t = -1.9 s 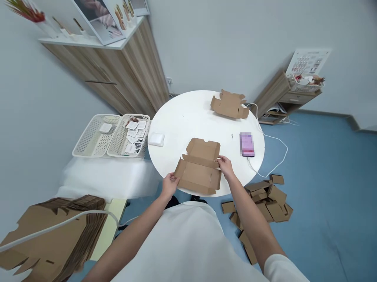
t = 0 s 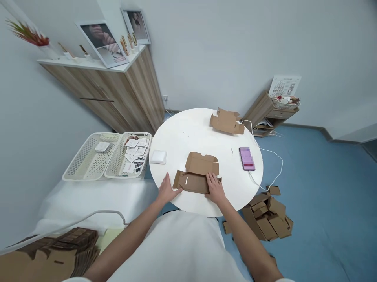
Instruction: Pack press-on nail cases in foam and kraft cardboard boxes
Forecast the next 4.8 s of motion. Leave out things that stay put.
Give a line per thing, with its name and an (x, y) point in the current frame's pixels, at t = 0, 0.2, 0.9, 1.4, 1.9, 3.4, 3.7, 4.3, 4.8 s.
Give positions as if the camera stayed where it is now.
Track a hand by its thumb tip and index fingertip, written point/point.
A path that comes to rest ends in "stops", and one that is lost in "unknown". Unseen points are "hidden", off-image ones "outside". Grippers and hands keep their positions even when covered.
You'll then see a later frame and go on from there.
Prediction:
kraft cardboard mailer box: (198, 174) (197, 173) (195, 174) (192, 175) (192, 174) (207, 172) (208, 167) (211, 166) (210, 164)
left hand: (182, 188)/(169, 172) (177, 187)/(173, 177) (181, 185)/(180, 180) (177, 185)/(178, 179) (183, 199)/(183, 172) (193, 189)/(193, 180) (199, 184)/(196, 175) (176, 180)/(172, 175) (158, 159)/(153, 154)
right hand: (207, 195)/(206, 174) (205, 196)/(204, 174) (200, 197)/(199, 174) (196, 203)/(198, 175) (197, 202)/(197, 175) (217, 189)/(218, 186) (221, 184)/(221, 180) (219, 183)/(218, 178) (167, 157)/(169, 156)

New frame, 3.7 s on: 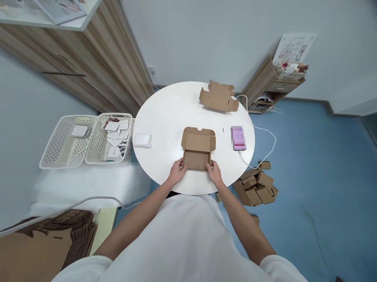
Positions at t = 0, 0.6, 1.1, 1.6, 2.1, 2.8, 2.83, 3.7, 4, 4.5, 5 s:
kraft cardboard mailer box: (197, 150) (198, 149) (198, 148) (198, 148) (198, 148) (198, 148) (198, 148) (195, 156) (196, 159) stops
white foam-wrapped nail case: (143, 140) (143, 140) (143, 141) (153, 143) (197, 158) (198, 161) (198, 161) (198, 161) hidden hidden hidden
left hand: (186, 168)/(183, 159) (162, 165)/(157, 160) (142, 144)/(136, 139) (147, 148)/(147, 142) (193, 163)/(195, 158) (178, 138)/(179, 143) (179, 137)/(180, 142) (177, 164)/(182, 150) (178, 163)/(181, 159) (184, 164)/(180, 160) (181, 174)/(184, 160)
right hand: (209, 166)/(210, 162) (204, 167)/(204, 162) (150, 141)/(154, 140) (158, 147)/(162, 139) (204, 164)/(205, 155) (224, 137)/(218, 140) (223, 136)/(216, 140) (215, 162)/(209, 150) (216, 161)/(212, 155) (209, 166)/(211, 160) (209, 172)/(209, 161)

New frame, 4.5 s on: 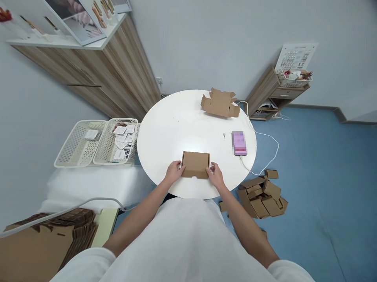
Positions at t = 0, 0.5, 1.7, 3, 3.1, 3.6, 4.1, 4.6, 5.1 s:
kraft cardboard mailer box: (196, 164) (196, 164) (194, 152) (198, 170) (199, 169) (205, 172) (275, 200) (311, 213) hidden
left hand: (184, 166)/(181, 162) (181, 175)/(184, 162) (184, 153)/(185, 147) (186, 174)/(183, 166) (186, 175)/(185, 165) (193, 177)/(192, 164) (260, 199)/(263, 184) (289, 210)/(297, 202) (242, 191)/(242, 183)
right hand: (209, 168)/(212, 162) (208, 174)/(209, 163) (208, 150)/(208, 147) (212, 177)/(216, 172) (210, 177)/(213, 171) (215, 183)/(218, 178) (277, 217)/(286, 216) (304, 236)/(312, 233) (268, 201)/(269, 194)

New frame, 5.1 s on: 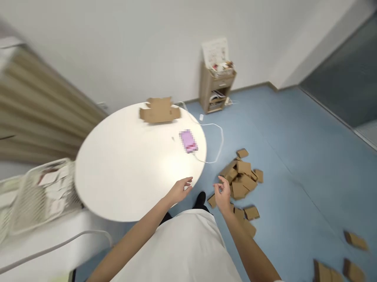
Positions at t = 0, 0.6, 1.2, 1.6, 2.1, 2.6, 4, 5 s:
card of purple press-on nails: hidden hidden hidden hidden (45, 181) (40, 183) (113, 195) (116, 194)
left hand: (191, 187)/(193, 179) (73, 236)/(76, 227) (34, 252)/(40, 245) (22, 218)/(28, 213) (43, 190)/(44, 185) (36, 191)/(35, 187) (101, 206)/(107, 192) (109, 206)/(110, 192)
right hand: (217, 185)/(218, 178) (76, 244)/(75, 240) (65, 215)/(69, 213) (44, 203)/(47, 198) (54, 188)/(50, 179) (49, 187)/(50, 185) (119, 204)/(123, 181) (123, 203)/(124, 182)

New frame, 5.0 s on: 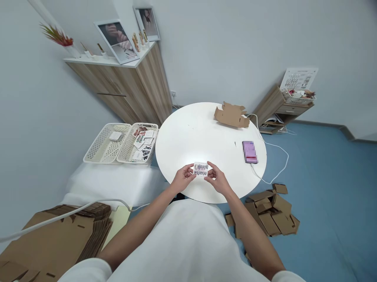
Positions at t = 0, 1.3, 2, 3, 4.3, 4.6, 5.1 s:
card of purple press-on nails: (201, 169) (191, 168) (169, 163) (166, 153) stops
left hand: (196, 176)/(194, 165) (188, 175)/(186, 162) (165, 166)/(166, 156) (162, 160)/(162, 150) (155, 182)/(154, 177) (135, 174)/(134, 169) (117, 145)/(115, 141)
right hand: (206, 179)/(207, 163) (196, 171)/(196, 162) (173, 166)/(173, 156) (166, 159)/(171, 150) (177, 172)/(178, 171) (154, 164)/(155, 164) (120, 141)/(115, 140)

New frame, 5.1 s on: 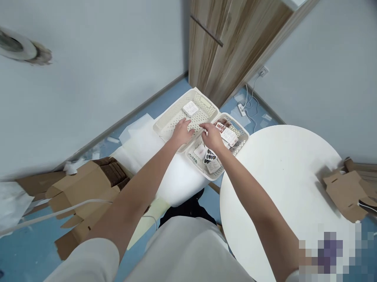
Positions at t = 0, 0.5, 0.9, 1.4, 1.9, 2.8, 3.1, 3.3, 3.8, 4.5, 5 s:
clear plastic nail case: (190, 109) (189, 112) (187, 120) (200, 117) (217, 132) (300, 268) (296, 275) (294, 274) (297, 280) outside outside
left hand: (193, 131)/(192, 121) (187, 114)/(187, 106) (189, 124)/(186, 113) (189, 126)/(185, 111) (209, 134)/(211, 128) (293, 275)/(283, 257) (297, 276)/(285, 254) (292, 276)/(283, 259) outside/(283, 269) outside/(317, 276) outside/(312, 274)
right hand: (203, 133)/(198, 126) (194, 111)/(195, 106) (189, 130)/(188, 117) (199, 119)/(198, 115) (224, 135)/(224, 131) outside/(314, 265) outside/(307, 270) outside/(301, 272) outside outside outside

